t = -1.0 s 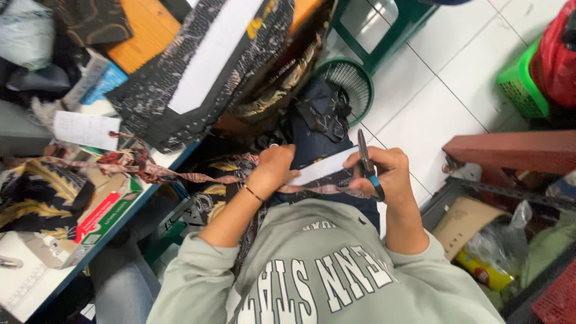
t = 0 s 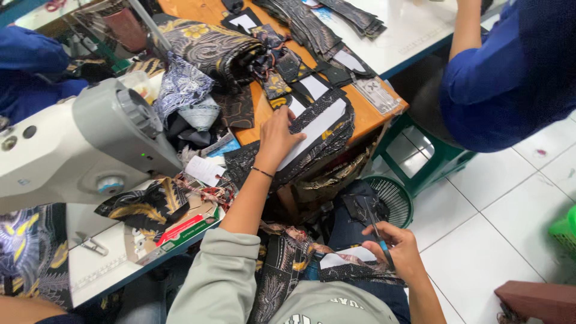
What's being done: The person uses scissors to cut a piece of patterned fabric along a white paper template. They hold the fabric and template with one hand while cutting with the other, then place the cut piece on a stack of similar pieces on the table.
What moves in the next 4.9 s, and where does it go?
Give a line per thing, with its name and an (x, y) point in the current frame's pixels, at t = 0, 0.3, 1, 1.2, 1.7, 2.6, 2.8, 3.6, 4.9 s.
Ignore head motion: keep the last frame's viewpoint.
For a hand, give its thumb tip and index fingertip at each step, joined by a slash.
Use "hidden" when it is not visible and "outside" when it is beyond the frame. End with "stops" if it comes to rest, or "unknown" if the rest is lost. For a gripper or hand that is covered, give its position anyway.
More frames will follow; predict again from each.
blue-handled scissors: (380, 238) (390, 234) (398, 200) (392, 197) (407, 199) (401, 218) (400, 224) (426, 229) (447, 255)
black patterned fabric piece with white template: (311, 133) (315, 120) (311, 154) (299, 178) (339, 197) (325, 213) (328, 215) (321, 209) (333, 209)
pink patterned fabric cord: (292, 234) (292, 234) (292, 234) (292, 234) (292, 234) (292, 234) (292, 234) (296, 213) (281, 205)
left hand: (304, 137)/(291, 119) (313, 119)/(301, 114) (318, 174)/(256, 154) (297, 201)/(301, 177) (337, 207)/(343, 207) (333, 234)/(331, 217) (333, 222)/(334, 213) (330, 212)/(332, 211) (345, 213)/(347, 221)
right hand: (363, 246)/(366, 234) (373, 237)/(375, 223) (360, 201)/(373, 185) (358, 202)/(368, 183) (377, 196)/(388, 186) (368, 216)/(381, 204) (368, 221)/(381, 209) (425, 223)/(411, 215) (464, 246)/(450, 247)

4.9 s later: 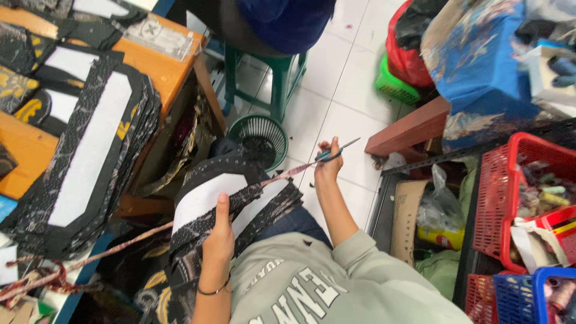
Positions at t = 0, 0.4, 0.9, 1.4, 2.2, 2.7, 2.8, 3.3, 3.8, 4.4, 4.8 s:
blue-handled scissors: (331, 153) (329, 154) (323, 153) (291, 155) (244, 212) (239, 209) (238, 209) (244, 204) (242, 200) (239, 189) (235, 182)
black patterned fabric piece with white template: (209, 198) (208, 195) (207, 193) (189, 193) (167, 211) (178, 210) (177, 208) (180, 209) (182, 209) (188, 202) (187, 199)
pink patterned fabric cord: (157, 230) (158, 226) (161, 225) (146, 246) (128, 257) stops
left hand: (221, 197)/(233, 195) (220, 195)/(230, 204) (210, 194)/(227, 188) (188, 197)/(213, 179) (175, 211)/(210, 187) (184, 209)/(226, 190) (184, 207)/(232, 191) (188, 206)/(234, 190) (192, 201)/(238, 188) (199, 194)/(241, 182) (198, 188)/(228, 184)
right hand: (338, 138)/(330, 145) (332, 138)/(327, 143) (323, 139)/(317, 144) (282, 148)/(276, 143) (235, 238)/(229, 211) (225, 228)/(222, 204) (224, 228)/(223, 206) (228, 225)/(232, 204) (227, 221)/(232, 200) (225, 211)/(231, 188) (221, 202)/(229, 183)

